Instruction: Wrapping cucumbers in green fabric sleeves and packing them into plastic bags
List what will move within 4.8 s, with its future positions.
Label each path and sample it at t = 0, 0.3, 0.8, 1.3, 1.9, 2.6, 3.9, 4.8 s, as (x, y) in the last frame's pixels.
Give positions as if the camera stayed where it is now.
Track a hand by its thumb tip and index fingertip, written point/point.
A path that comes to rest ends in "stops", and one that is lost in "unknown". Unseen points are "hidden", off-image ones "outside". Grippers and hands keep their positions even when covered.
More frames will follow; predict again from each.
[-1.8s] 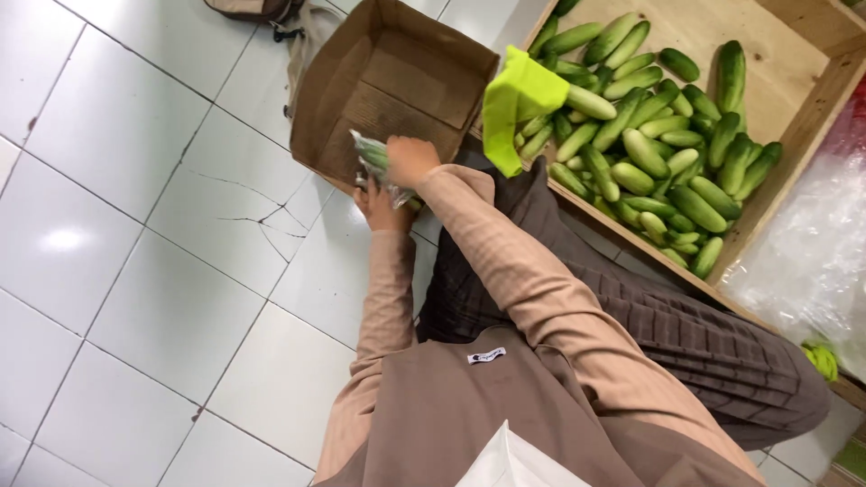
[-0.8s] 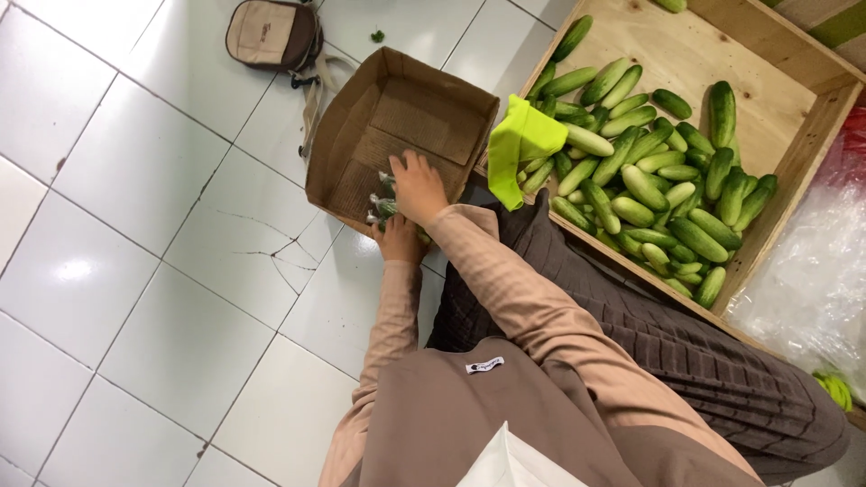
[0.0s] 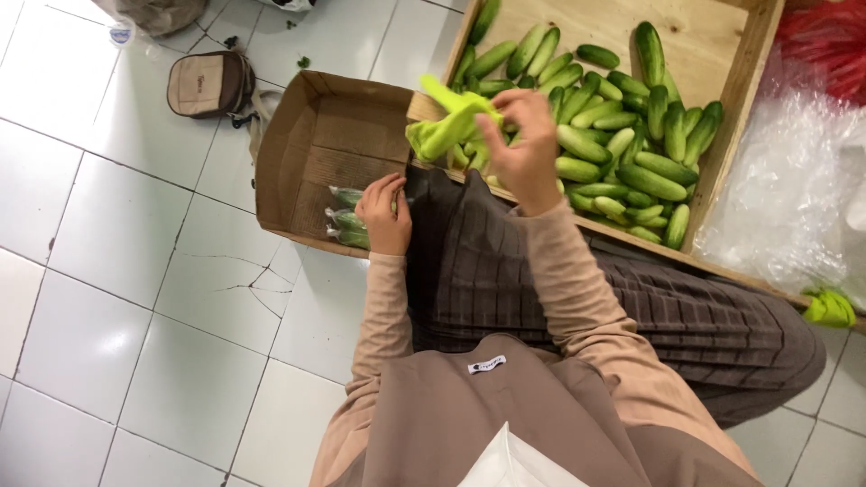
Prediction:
lime green cloth: (453, 122) (610, 195) (630, 224) (616, 217) (628, 240) (614, 195) (665, 207) (647, 215)
pale green cucumber: hidden hidden hidden (507, 136) (580, 190) (600, 189) (634, 193) (647, 201)
left hand: (403, 193)/(406, 182) (484, 175)/(492, 164) (501, 152)/(499, 145) (514, 138)/(499, 137) (573, 165)/(577, 160) (581, 182)/(621, 163) (609, 200)/(614, 184) (606, 234)/(625, 202)
right hand: (479, 112)/(494, 130) (618, 151)/(627, 188) (638, 196)/(647, 219) (626, 201)/(633, 220) (675, 205)/(655, 231) (593, 192)/(628, 163) (698, 174)/(647, 178) (673, 196)/(674, 183)

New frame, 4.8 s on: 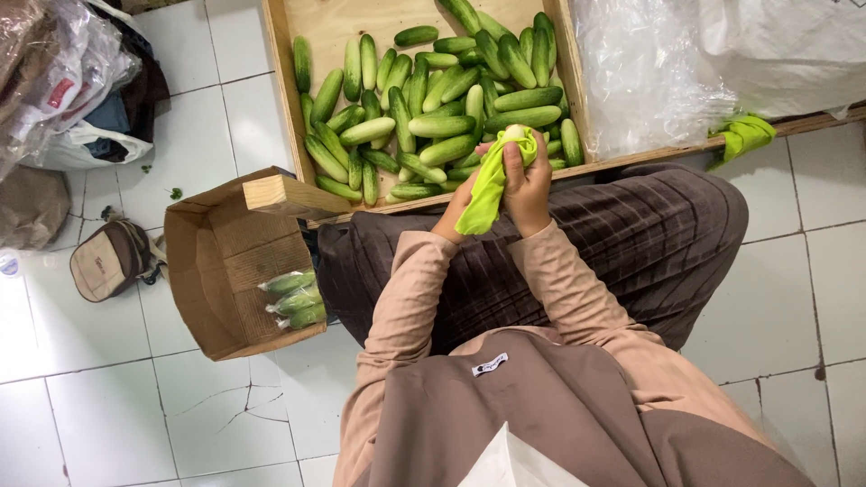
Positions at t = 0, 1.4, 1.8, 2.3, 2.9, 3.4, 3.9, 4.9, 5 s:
lime green cloth: (492, 177) (488, 190) (506, 178) (495, 186) (515, 163) (513, 177) (484, 187) (477, 201) (476, 203)
pale green cucumber: (505, 153) (502, 164) (514, 153) (517, 158) (513, 169) (512, 169) (495, 151) (464, 164) (460, 166)
left hand: (497, 197)/(497, 158) (484, 182)/(500, 187) (497, 186)/(512, 177) (497, 185)/(512, 172) (511, 189)/(524, 181) (513, 199)/(519, 180) (487, 191)/(488, 197) (446, 159)/(464, 134) (446, 160)/(467, 141)
right hand: (510, 144)/(508, 130) (480, 166)/(492, 151) (556, 140)/(514, 159) (502, 151)/(516, 142) (568, 141)/(529, 119) (547, 122)/(526, 143) (497, 160)/(494, 144) (461, 178)/(464, 190) (463, 179)/(470, 199)

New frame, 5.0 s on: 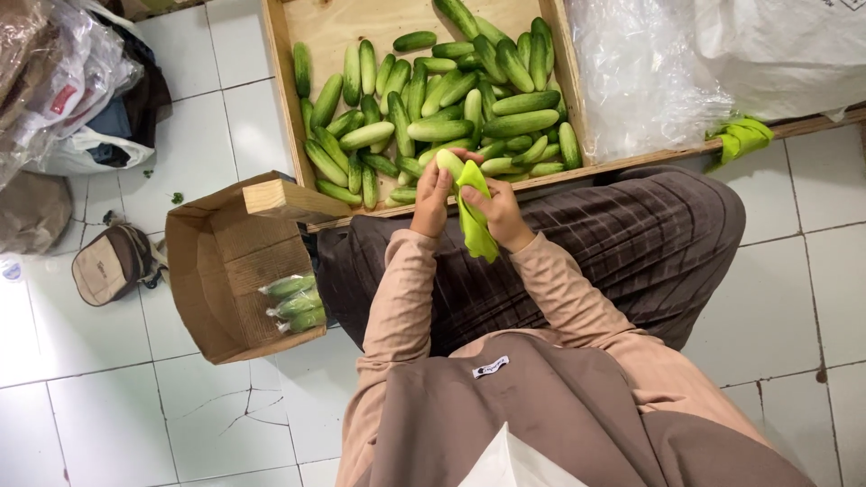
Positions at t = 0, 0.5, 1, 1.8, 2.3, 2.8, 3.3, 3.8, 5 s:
lime green cloth: (475, 210) (480, 203) (466, 193) (487, 206) (498, 169) (473, 181) (486, 174) (481, 186) (504, 169)
pale green cucumber: (459, 173) (455, 170) (441, 164) (470, 172) (460, 174) (468, 177) (485, 175) (477, 175) (496, 169)
left hand: (444, 168)/(465, 148) (448, 167)/(446, 145) (413, 159)/(421, 142) (485, 183)/(468, 142) (445, 163)/(444, 140) (462, 173)/(467, 168) (482, 183)/(482, 169) (465, 165)/(472, 152) (476, 172)/(491, 177)
right hand: (461, 186)/(468, 206) (509, 158)/(486, 186) (490, 173)/(467, 158) (490, 169)/(479, 191) (533, 158)/(503, 142) (466, 168)/(475, 150) (512, 142)/(501, 128) (480, 157)/(475, 145) (545, 125)/(495, 127)

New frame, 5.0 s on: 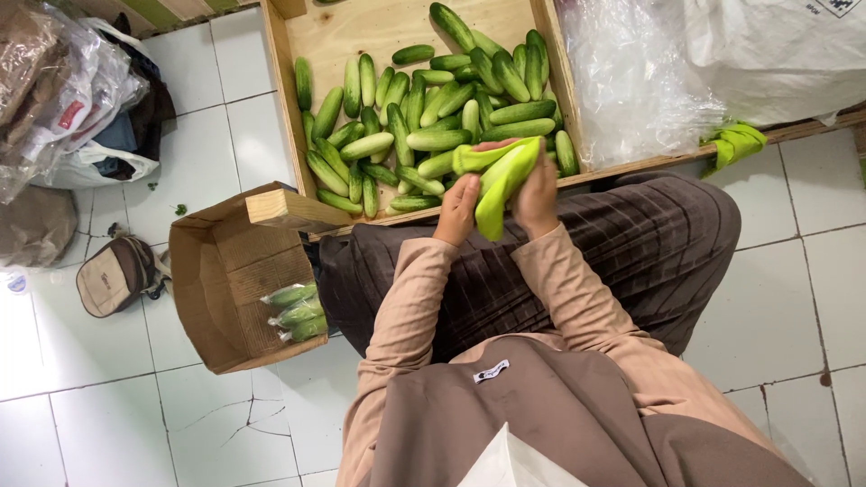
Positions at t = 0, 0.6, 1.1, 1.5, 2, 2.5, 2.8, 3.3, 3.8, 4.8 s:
lime green cloth: (499, 176) (490, 189) (488, 195) (471, 216) (468, 217) (465, 209) (474, 216) (458, 225) (433, 191) (296, 223)
pale green cucumber: (492, 176) (490, 168) (494, 168) (471, 174) (459, 180) (442, 175) (442, 173) (434, 177) (411, 198) (251, 245)
left hand: (473, 180)/(488, 185) (467, 174)/(495, 194) (473, 195)/(468, 202) (461, 171)/(476, 149) (459, 173)/(457, 155) (431, 157)/(427, 154) (418, 160)/(423, 151) (404, 156)/(423, 146) (390, 162)/(404, 156) (260, 228)/(253, 234)
right hand: (538, 133)/(490, 136) (503, 162)/(488, 144) (478, 175)/(490, 158) (469, 176)/(467, 198) (460, 185)/(458, 192) (451, 195)/(458, 174) (488, 172)/(458, 186) (461, 205)/(456, 165) (430, 181)/(428, 136) (261, 188)/(258, 179)

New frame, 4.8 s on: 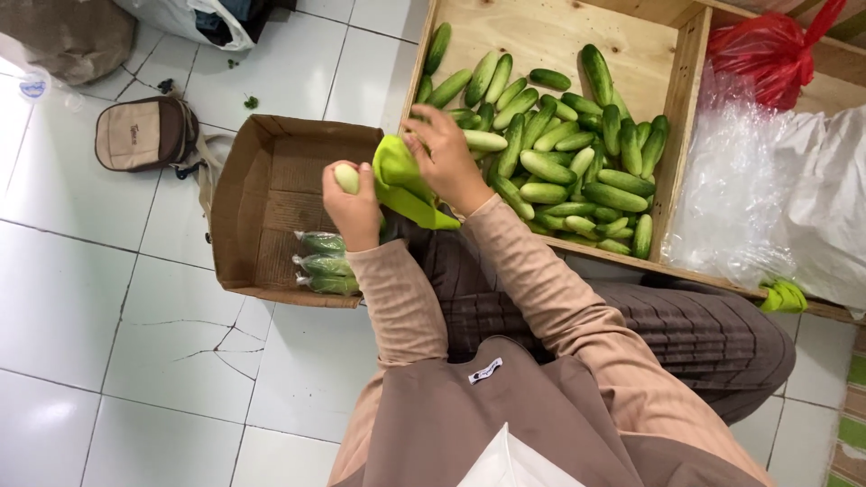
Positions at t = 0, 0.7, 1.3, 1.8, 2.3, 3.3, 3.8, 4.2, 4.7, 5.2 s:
pale green cucumber: (348, 180) (554, 214) (658, 258) (659, 256) (707, 281) (673, 266) (694, 265) (701, 264) (621, 236) (593, 235)
small clear plastic bag: hidden hidden hidden hidden (722, 232) (590, 223) (601, 216) (595, 232) (599, 248) (583, 248)
left hand: (366, 168)/(356, 170) (584, 210)/(570, 204) (641, 231)/(635, 226) (645, 237)/(636, 230) (696, 247)/(682, 238) (597, 239)/(580, 237) (603, 246)/(594, 219) (603, 246)/(596, 225) (596, 257)/(597, 221) (570, 229)/(567, 237)
right hand: (404, 134)/(399, 122) (534, 241)/(542, 213) (646, 262)/(655, 253) (650, 263)/(657, 254) (708, 269)/(706, 268) (657, 270)/(675, 255) (681, 280)/(717, 259) (689, 277)/(709, 252) (633, 240)/(651, 216) (610, 242)/(627, 216)

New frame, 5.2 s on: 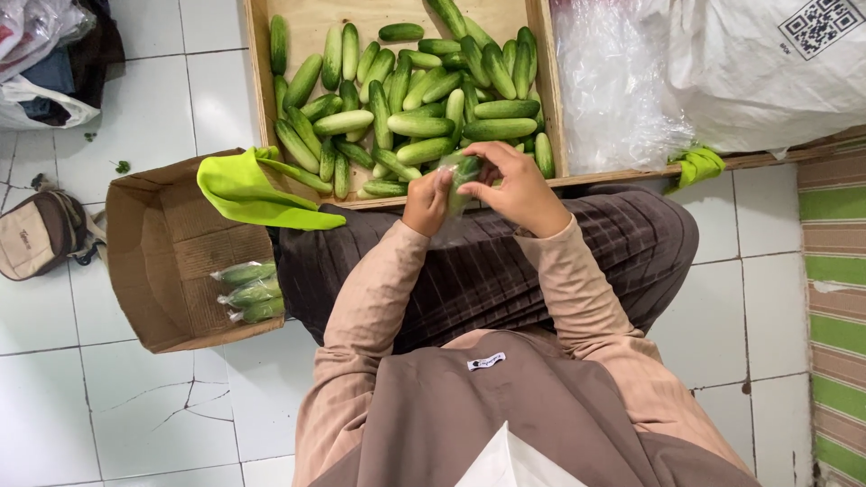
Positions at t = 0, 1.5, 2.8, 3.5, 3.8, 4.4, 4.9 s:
pale green cucumber: (459, 177) (454, 192) hidden hidden hidden hidden (433, 214)
small clear plastic bag: (455, 193) (466, 190) (494, 196) (484, 193) (485, 191) (466, 205) (451, 195)
left hand: (447, 178)/(452, 186) (482, 197)/(470, 202) (487, 200)/(489, 212) (479, 196)/(470, 202) (480, 194)/(473, 201) (473, 194)/(463, 198) (469, 178)/(465, 190)
right hand: (459, 182)/(465, 150) (449, 212)/(450, 161) (495, 182)/(500, 183) (487, 182)/(488, 179) (495, 175)/(500, 173) (470, 209)/(470, 197) (485, 168)/(487, 180)

